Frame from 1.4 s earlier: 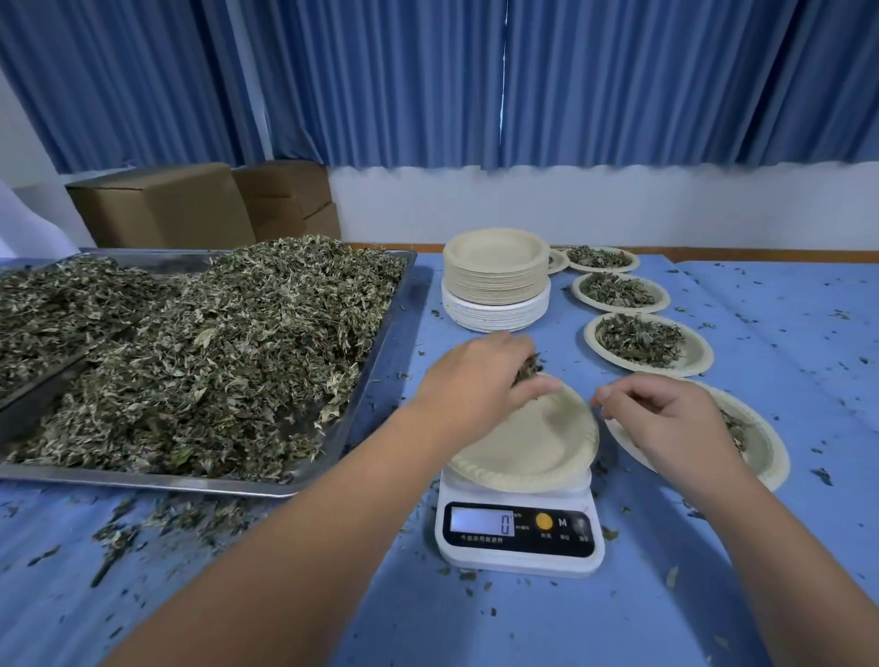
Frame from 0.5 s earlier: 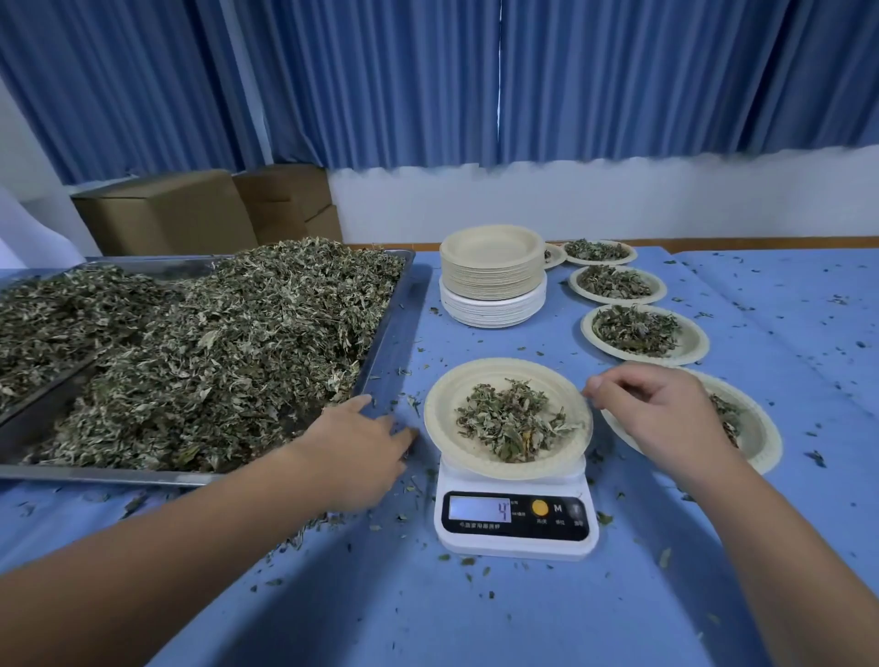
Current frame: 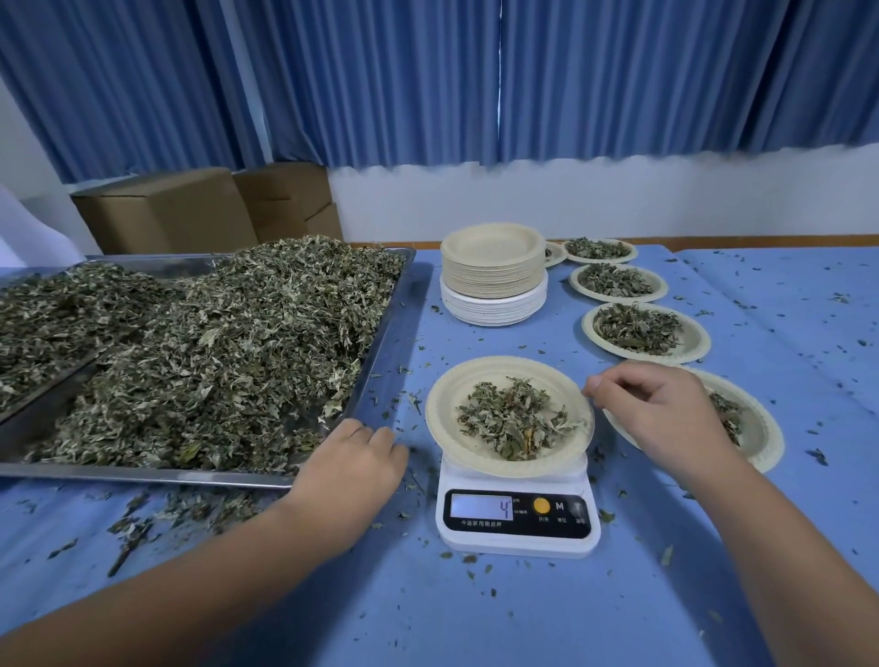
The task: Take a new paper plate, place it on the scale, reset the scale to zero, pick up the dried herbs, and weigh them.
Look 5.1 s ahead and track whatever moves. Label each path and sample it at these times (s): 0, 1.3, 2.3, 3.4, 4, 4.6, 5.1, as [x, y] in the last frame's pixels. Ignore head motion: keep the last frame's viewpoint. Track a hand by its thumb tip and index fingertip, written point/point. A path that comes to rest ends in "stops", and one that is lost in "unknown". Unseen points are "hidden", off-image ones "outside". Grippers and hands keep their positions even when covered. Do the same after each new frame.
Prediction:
left hand: [324, 509]/[356, 501] [342, 334]/[334, 351] [332, 449]/[336, 458] [543, 335]/[533, 345] [466, 313]/[475, 328] [497, 364]/[504, 367] [528, 386]/[531, 352]

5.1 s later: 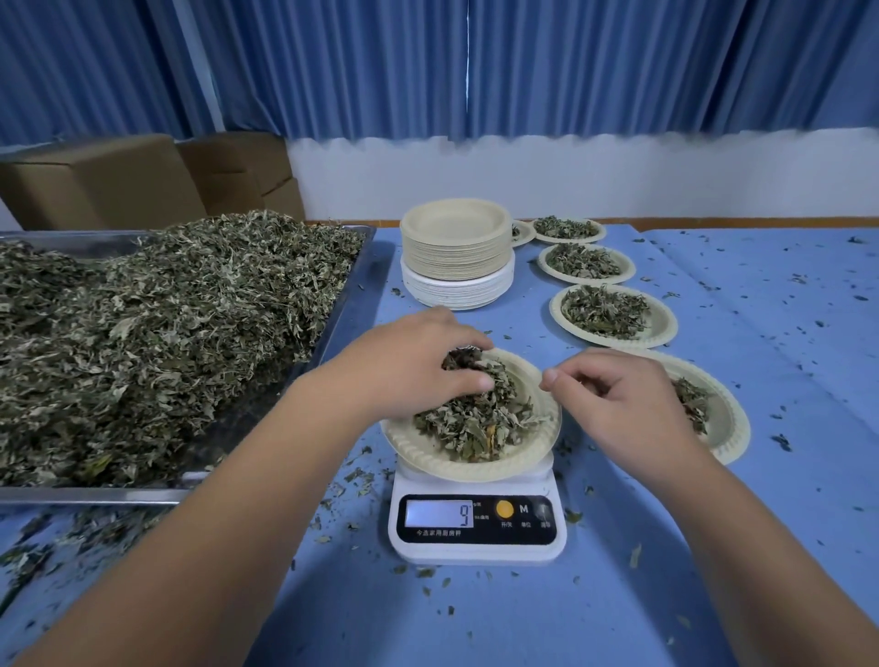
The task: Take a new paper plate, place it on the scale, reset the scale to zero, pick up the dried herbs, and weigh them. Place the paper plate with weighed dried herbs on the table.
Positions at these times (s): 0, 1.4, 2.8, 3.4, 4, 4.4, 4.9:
beige paper plate: [471, 414] [471, 414] [422, 360] [376, 208] [411, 123] [423, 183] [422, 233]
portion of dried herbs: [475, 414] [475, 414] [419, 358] [375, 201] [409, 115] [421, 178] [419, 229]
left hand: [490, 378]/[495, 339] [291, 321]/[308, 321] [320, 357]/[335, 349] [323, 207]/[329, 206] [355, 123]/[367, 129] [352, 140]/[365, 147] [351, 166]/[370, 170]
right hand: [545, 374]/[546, 397] [550, 370]/[550, 394] [517, 340]/[495, 347] [438, 198]/[424, 192] [460, 124]/[459, 119] [462, 192]/[458, 188] [459, 227]/[465, 233]

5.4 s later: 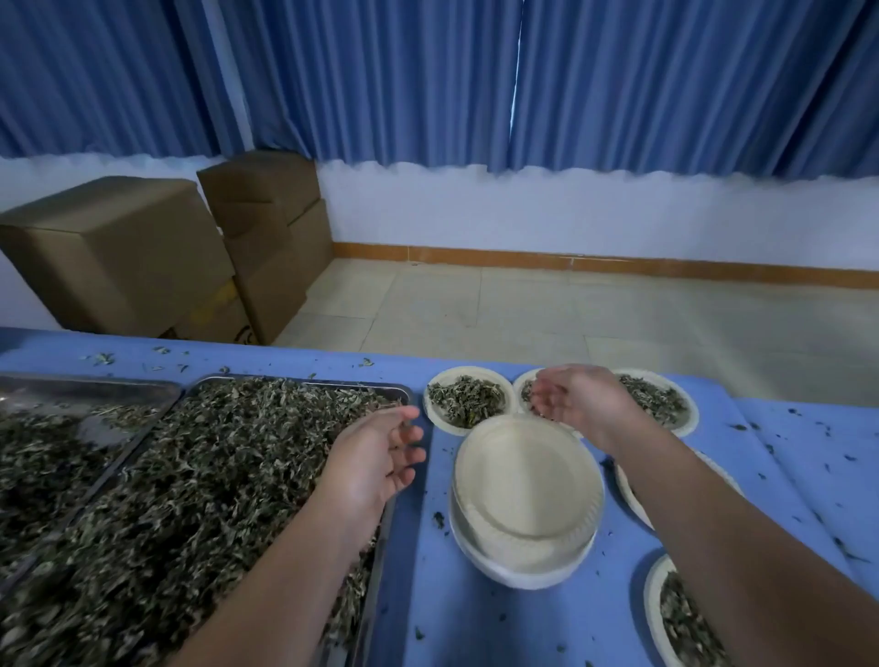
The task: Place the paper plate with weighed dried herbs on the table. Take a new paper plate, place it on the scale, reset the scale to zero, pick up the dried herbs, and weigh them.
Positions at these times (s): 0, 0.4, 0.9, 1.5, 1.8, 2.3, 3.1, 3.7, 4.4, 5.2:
beige paper plate: [527, 477] [527, 477] [527, 477] [527, 477] [518, 482] [519, 479] outside outside outside outside
left hand: [404, 419]/[419, 411] [418, 558]/[433, 552] outside outside outside outside outside outside outside/[323, 645] outside
right hand: [538, 381]/[535, 378] [563, 458]/[556, 461] outside [591, 652]/[574, 610] [526, 556]/[519, 553] [536, 538]/[523, 536] outside outside outside outside

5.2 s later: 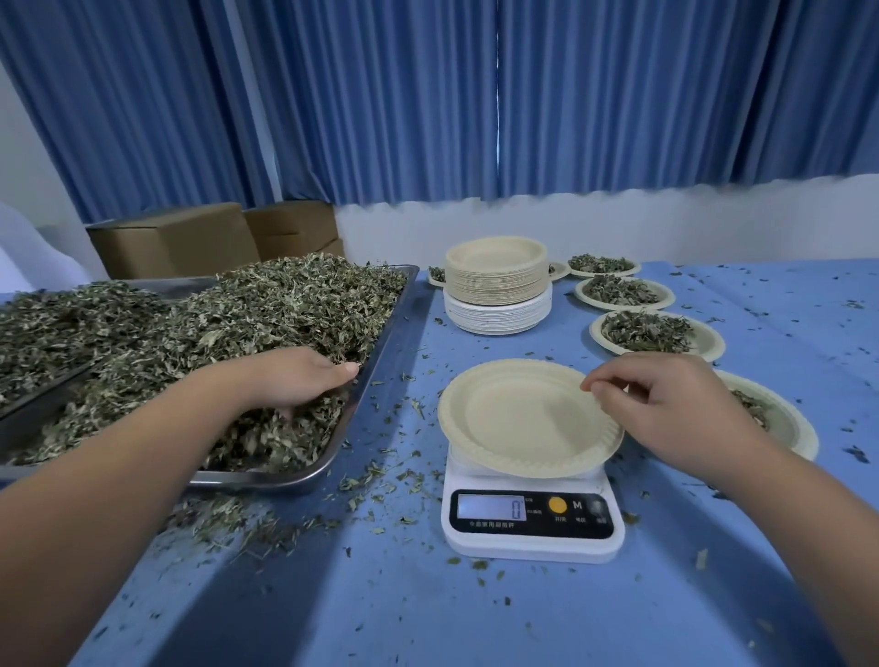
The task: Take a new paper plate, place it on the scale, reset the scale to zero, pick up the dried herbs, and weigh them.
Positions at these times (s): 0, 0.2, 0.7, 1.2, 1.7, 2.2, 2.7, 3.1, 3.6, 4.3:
portion of dried herbs: hidden hidden hidden [299, 408] [291, 391] [458, 329] [539, 412] [525, 413] stops
left hand: [362, 361]/[343, 382] [359, 380]/[347, 384] [344, 434]/[342, 436] [321, 411]/[323, 402] [317, 386]/[296, 372] [487, 315]/[476, 316] [570, 379]/[559, 346] [412, 360]/[423, 352] [338, 353]/[298, 405] [272, 413]/[225, 409]
right hand: [594, 387]/[579, 398] [596, 387]/[579, 397] [605, 376]/[586, 385] [611, 377]/[591, 386] [606, 373]/[592, 387] [613, 370]/[597, 381] [613, 371]/[596, 379] [610, 370]/[595, 380] [615, 369]/[597, 377] [609, 374]/[594, 382]

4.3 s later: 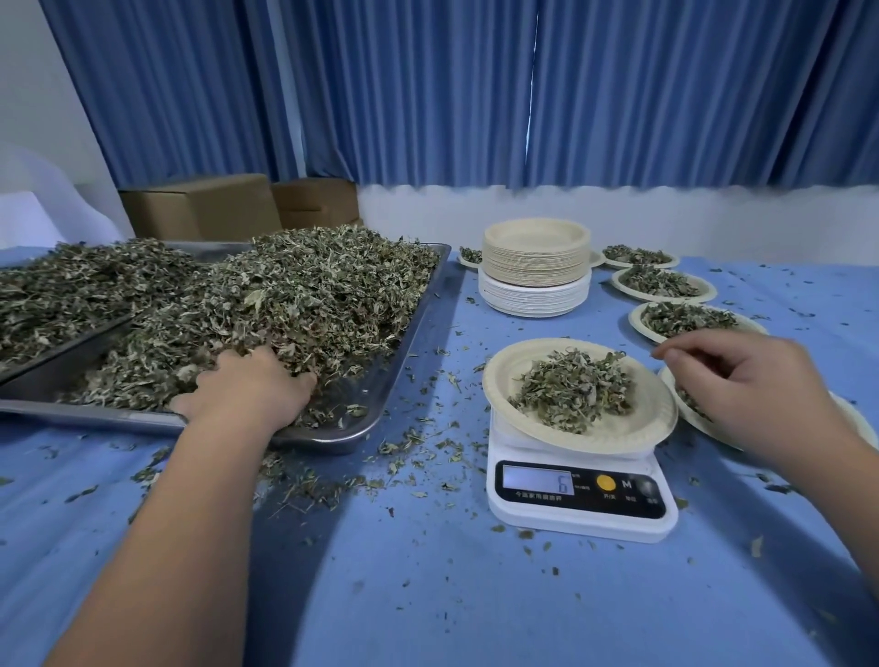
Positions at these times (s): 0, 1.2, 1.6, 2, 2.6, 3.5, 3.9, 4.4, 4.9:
left hand: [312, 374]/[264, 368] [311, 339]/[336, 327] [325, 337]/[323, 334] [314, 316]/[327, 307] [537, 284]/[548, 284] [568, 324]/[577, 307] [558, 329]/[556, 339] [597, 364]/[601, 340] [606, 367]/[617, 357]

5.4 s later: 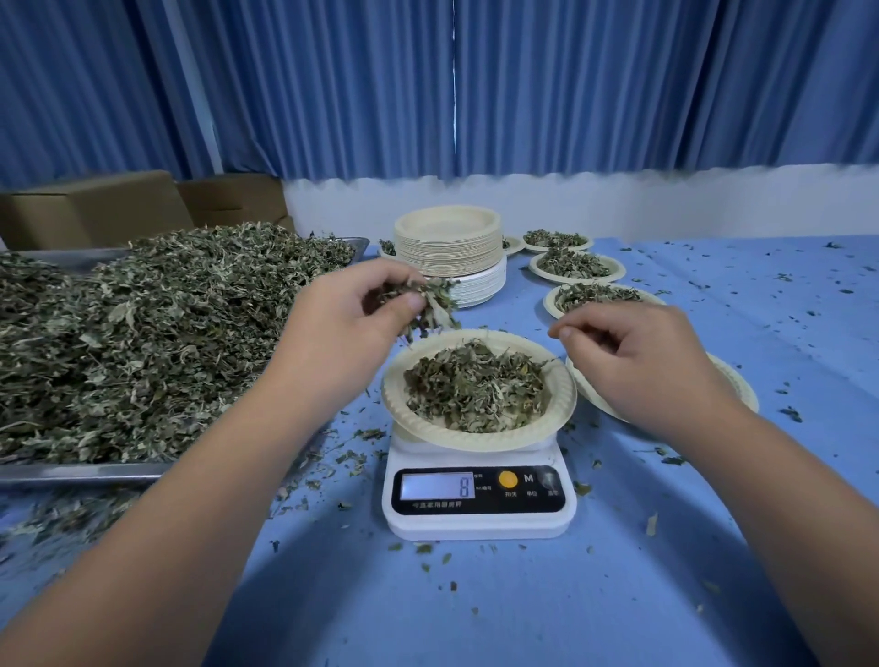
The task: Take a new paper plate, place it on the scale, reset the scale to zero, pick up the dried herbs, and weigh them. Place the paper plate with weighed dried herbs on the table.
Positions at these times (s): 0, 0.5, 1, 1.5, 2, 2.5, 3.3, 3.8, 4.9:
beige paper plate: [479, 389] [479, 389] [479, 389] [479, 389] [479, 389] [477, 391] [526, 303] [586, 216] [653, 224]
portion of dried herbs: [475, 388] [475, 388] [475, 388] [475, 388] [475, 388] [473, 387] [522, 300] [584, 212] [649, 222]
left hand: [418, 293]/[432, 291] [220, 327]/[222, 322] [237, 354]/[236, 341] [254, 367]/[242, 352] [275, 323]/[292, 323] [376, 362]/[379, 345] [395, 269]/[407, 264] [530, 191]/[541, 187] [590, 180]/[597, 179]
right hand: [566, 332]/[547, 340] [564, 338]/[546, 348] [563, 337]/[546, 349] [566, 336]/[549, 345] [576, 316]/[568, 349] [563, 338]/[579, 400] [635, 278]/[621, 294] [650, 233]/[638, 245] [682, 248]/[679, 249]

